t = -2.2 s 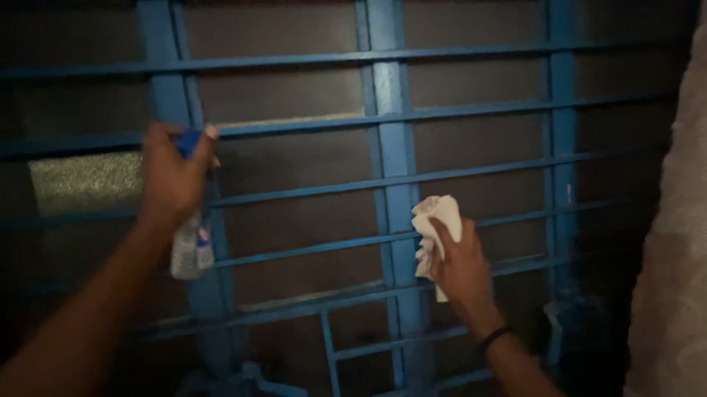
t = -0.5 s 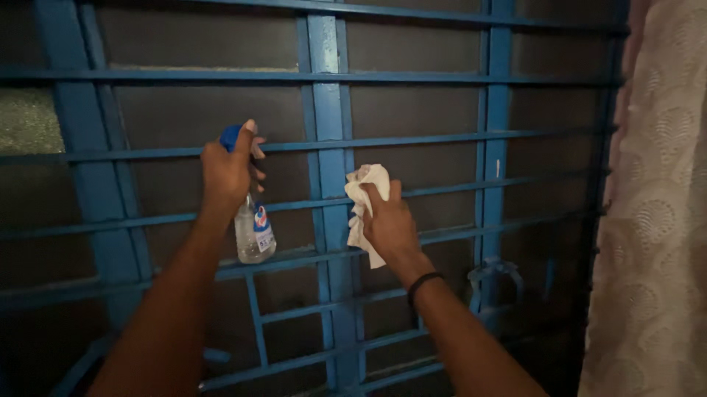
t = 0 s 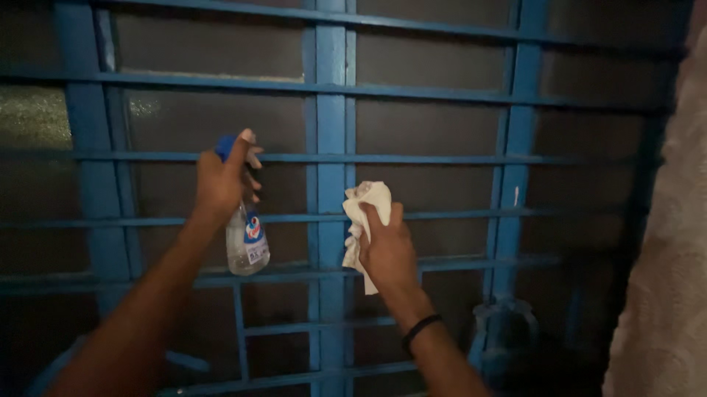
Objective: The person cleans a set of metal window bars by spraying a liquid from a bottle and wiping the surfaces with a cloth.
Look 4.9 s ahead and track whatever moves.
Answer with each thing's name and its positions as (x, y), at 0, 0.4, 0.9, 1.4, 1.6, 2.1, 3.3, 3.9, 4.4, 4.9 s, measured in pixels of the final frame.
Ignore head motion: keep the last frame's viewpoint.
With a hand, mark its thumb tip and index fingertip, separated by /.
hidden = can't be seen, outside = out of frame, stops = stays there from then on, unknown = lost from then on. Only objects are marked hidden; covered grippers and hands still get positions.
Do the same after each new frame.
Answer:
clear spray bottle with blue top: (243, 212) (240, 212) (303, 220) (277, 249) (275, 243) (261, 233) (265, 240) stops
white cloth: (366, 224) (366, 222) (361, 230) (392, 241) (392, 246) (388, 219) (377, 152) (422, 162) (368, 162) (391, 160)
left hand: (248, 136)/(258, 159) (248, 136)/(256, 161) (316, 122)/(314, 155) (283, 156)/(287, 176) (286, 156)/(287, 179) (268, 159)/(272, 177) (277, 168)/(271, 181) (277, 168)/(272, 181) (276, 170)/(272, 192) (270, 166)/(270, 187)
right hand: (362, 234)/(363, 205) (363, 235)/(363, 205) (358, 234)/(355, 211) (392, 258)/(378, 224) (389, 259)/(381, 230) (391, 232)/(386, 203) (369, 147)/(381, 122) (416, 163)/(425, 142) (362, 172)/(363, 144) (387, 161)/(400, 138)

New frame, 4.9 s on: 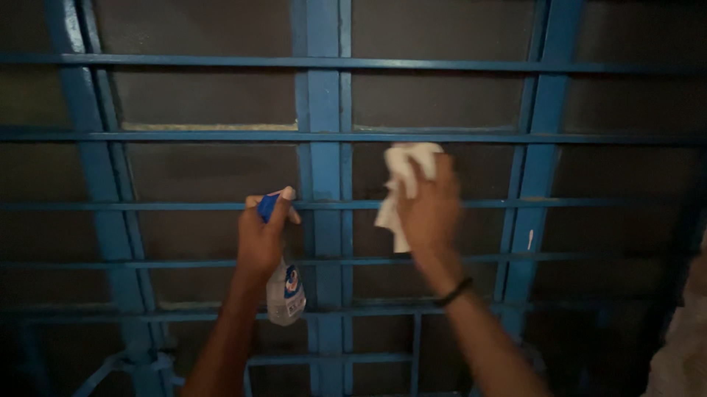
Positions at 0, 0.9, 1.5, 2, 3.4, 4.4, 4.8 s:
clear spray bottle with blue top: (282, 265) (284, 263) (278, 267) (323, 261) (326, 259) (317, 257) (315, 259)
white cloth: (407, 182) (389, 180) (467, 190) (488, 194) (441, 178) (500, 177) (416, 178)
left hand: (287, 192)/(287, 212) (286, 191)/(284, 207) (288, 200)/(286, 212) (329, 189)/(331, 216) (320, 188)/(325, 198) stops
right hand: (403, 184)/(417, 160) (382, 192)/(394, 162) (465, 204)/(464, 183) (490, 200)/(482, 178) (439, 190)/(437, 167) (494, 182)/(498, 157) (406, 192)/(405, 160)

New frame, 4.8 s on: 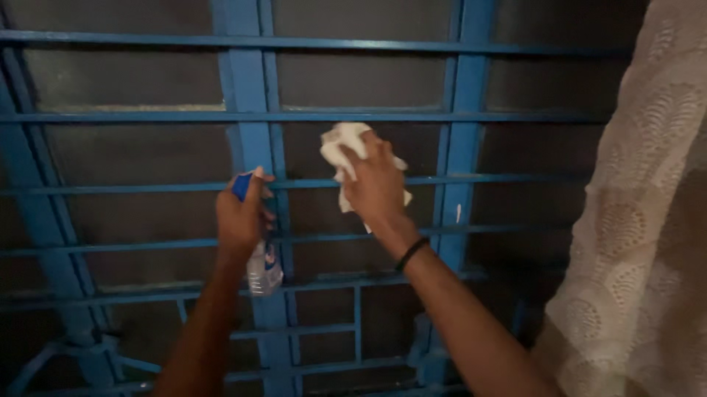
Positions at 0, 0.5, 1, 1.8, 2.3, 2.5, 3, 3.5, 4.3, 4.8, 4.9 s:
clear spray bottle with blue top: (260, 240) (261, 239) (262, 236) (272, 234) (276, 238) (276, 237) (272, 236) (275, 236) (272, 236) stops
white cloth: (352, 161) (428, 158) (364, 164) (347, 158) (422, 160) (393, 158) (425, 159) (354, 157) (398, 158) (394, 167) (397, 166)
left hand: (259, 174)/(270, 186) (262, 176)/(271, 183) (265, 172)/(273, 190) (273, 172)/(277, 191) (275, 173)/(281, 187) (272, 173)/(280, 190) (272, 172)/(277, 193) (272, 171)/(277, 190) (271, 173)/(277, 187) (275, 168)/(279, 193) (272, 160)/(282, 187)
right hand: (344, 175)/(341, 145) (426, 163)/(430, 140) (361, 180)/(357, 155) (339, 183)/(336, 156) (414, 162)/(420, 138) (379, 158)/(390, 131) (416, 173)/(412, 150) (350, 182)/(339, 158) (398, 186)/(386, 164) (392, 186)/(380, 166) (391, 187)/(380, 166)

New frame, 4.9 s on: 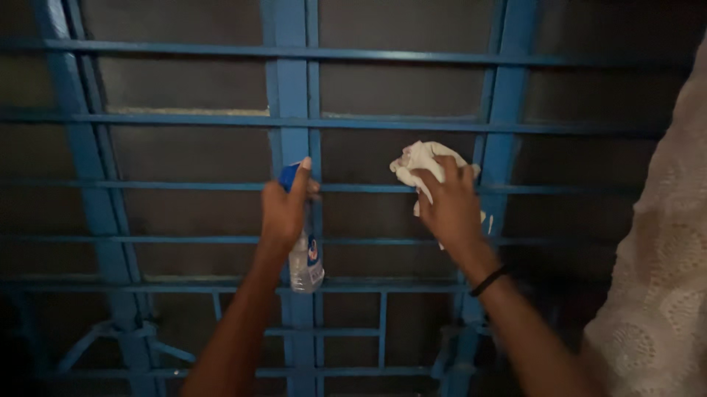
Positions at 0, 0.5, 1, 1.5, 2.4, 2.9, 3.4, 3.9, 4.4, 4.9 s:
clear spray bottle with blue top: (303, 235) (340, 221) (293, 195) (357, 236) (259, 242) (266, 243) (263, 249) (267, 247) (269, 245) (261, 243)
white cloth: (431, 174) (431, 175) (436, 176) (436, 172) (433, 183) (407, 135) (383, 140) (458, 138) (315, 138) (450, 141)
left hand: (307, 165)/(315, 191) (341, 140)/(349, 174) (272, 97)/(292, 143) (369, 157)/(377, 186) (262, 178)/(267, 189) (263, 178)/(268, 190) (264, 186)/(271, 192) (266, 186)/(269, 200) stops
right hand: (423, 195)/(413, 173) (419, 195)/(415, 172) (423, 199)/(418, 174) (422, 196)/(418, 171) (430, 188)/(429, 165) (388, 136)/(406, 114) (377, 159)/(373, 128) (444, 140)/(464, 118) (303, 156)/(299, 126) (444, 143)/(454, 117)

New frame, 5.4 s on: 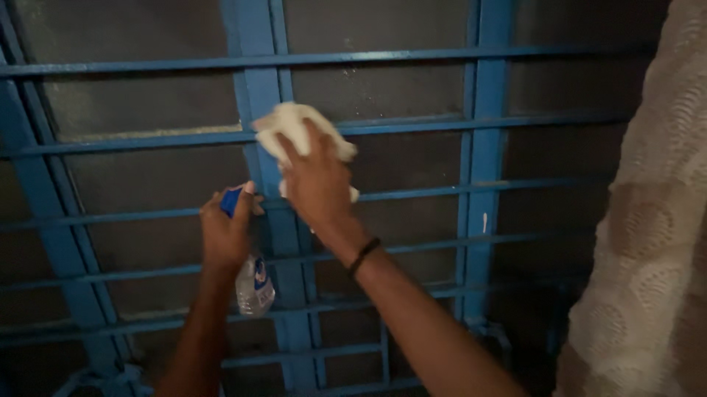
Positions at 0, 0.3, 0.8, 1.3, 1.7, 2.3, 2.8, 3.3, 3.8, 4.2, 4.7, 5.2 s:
white cloth: (300, 141) (324, 163) (447, 169) (347, 175) (401, 126) (323, 112) (457, 117) (367, 112) (392, 123) (459, 127) stops
right hand: (287, 169)/(285, 135) (318, 188)/(307, 161) (438, 168)/(450, 145) (322, 181)/(336, 151) (390, 137)/(399, 111) (302, 137)/(299, 112) (444, 123)/(441, 101) (344, 135)/(350, 103) (380, 136)/(379, 114) (456, 132)/(456, 109) (457, 137)/(457, 109) (457, 138)/(455, 111)

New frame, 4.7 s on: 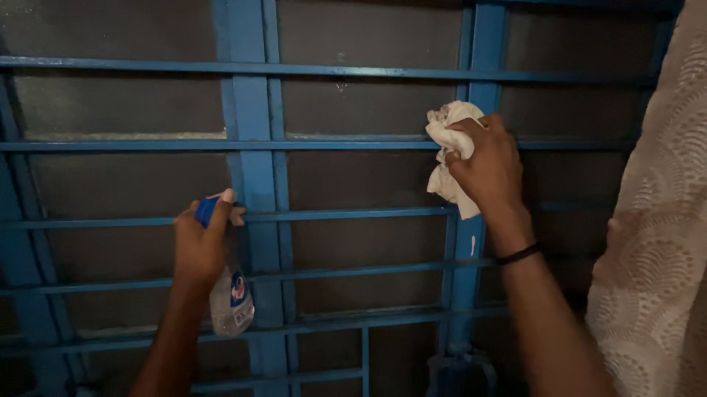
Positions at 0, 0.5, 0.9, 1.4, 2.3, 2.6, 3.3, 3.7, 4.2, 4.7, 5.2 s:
clear spray bottle with blue top: (225, 273) (223, 278) (226, 276) (217, 262) (210, 212) (207, 206) (206, 209) (212, 208) (214, 223) (210, 214) (205, 214)
white cloth: (454, 147) (453, 151) (447, 145) (438, 124) (329, 117) (435, 115) (307, 121) (465, 125) (473, 95) (267, 69) (453, 83)
left hand: (228, 195)/(233, 220) (225, 200)/(230, 224) (229, 200)/(235, 221) (218, 184)/(224, 199) (220, 123)/(221, 155) (217, 119)/(216, 148) (220, 124)/(217, 153) (223, 127)/(220, 154) (226, 132)/(217, 158) (222, 124)/(212, 148) (225, 130)/(218, 152)
right hand: (452, 156)/(452, 128) (453, 157)/(450, 130) (450, 148)/(452, 115) (421, 129)/(429, 104) (314, 134)/(314, 101) (423, 114)/(432, 87) (284, 131)/(287, 100) (459, 133)/(459, 105) (459, 93)/(476, 67) (230, 75)/(236, 48) (453, 94)/(450, 62)

